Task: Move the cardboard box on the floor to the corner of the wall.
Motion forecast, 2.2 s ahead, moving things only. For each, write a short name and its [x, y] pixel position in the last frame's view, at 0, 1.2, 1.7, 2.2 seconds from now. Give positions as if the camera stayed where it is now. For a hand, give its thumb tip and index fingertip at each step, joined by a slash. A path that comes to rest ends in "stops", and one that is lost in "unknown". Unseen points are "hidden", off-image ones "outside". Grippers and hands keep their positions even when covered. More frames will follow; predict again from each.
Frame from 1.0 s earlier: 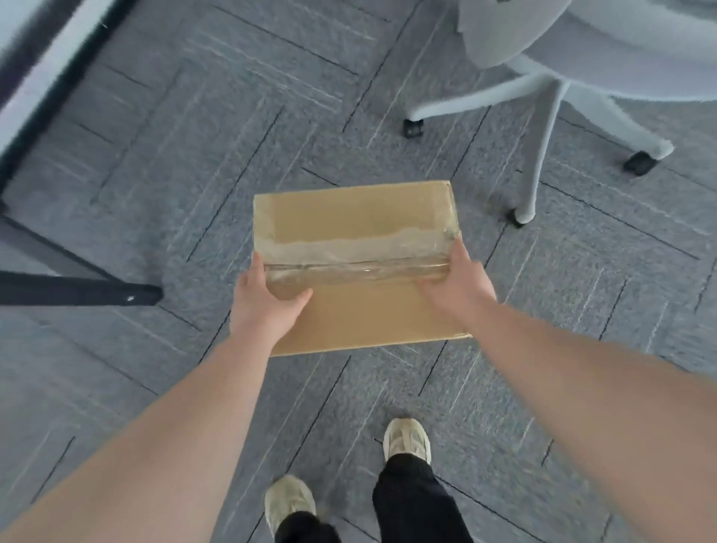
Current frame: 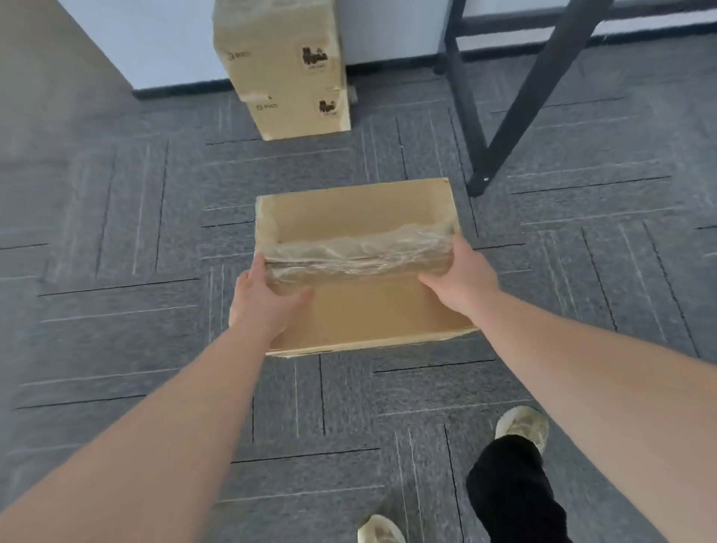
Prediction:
taped brown cardboard box: [361, 266] outside outside outside
left hand: [309, 282]/[257, 246] outside outside outside
right hand: [420, 271]/[456, 227] outside outside outside

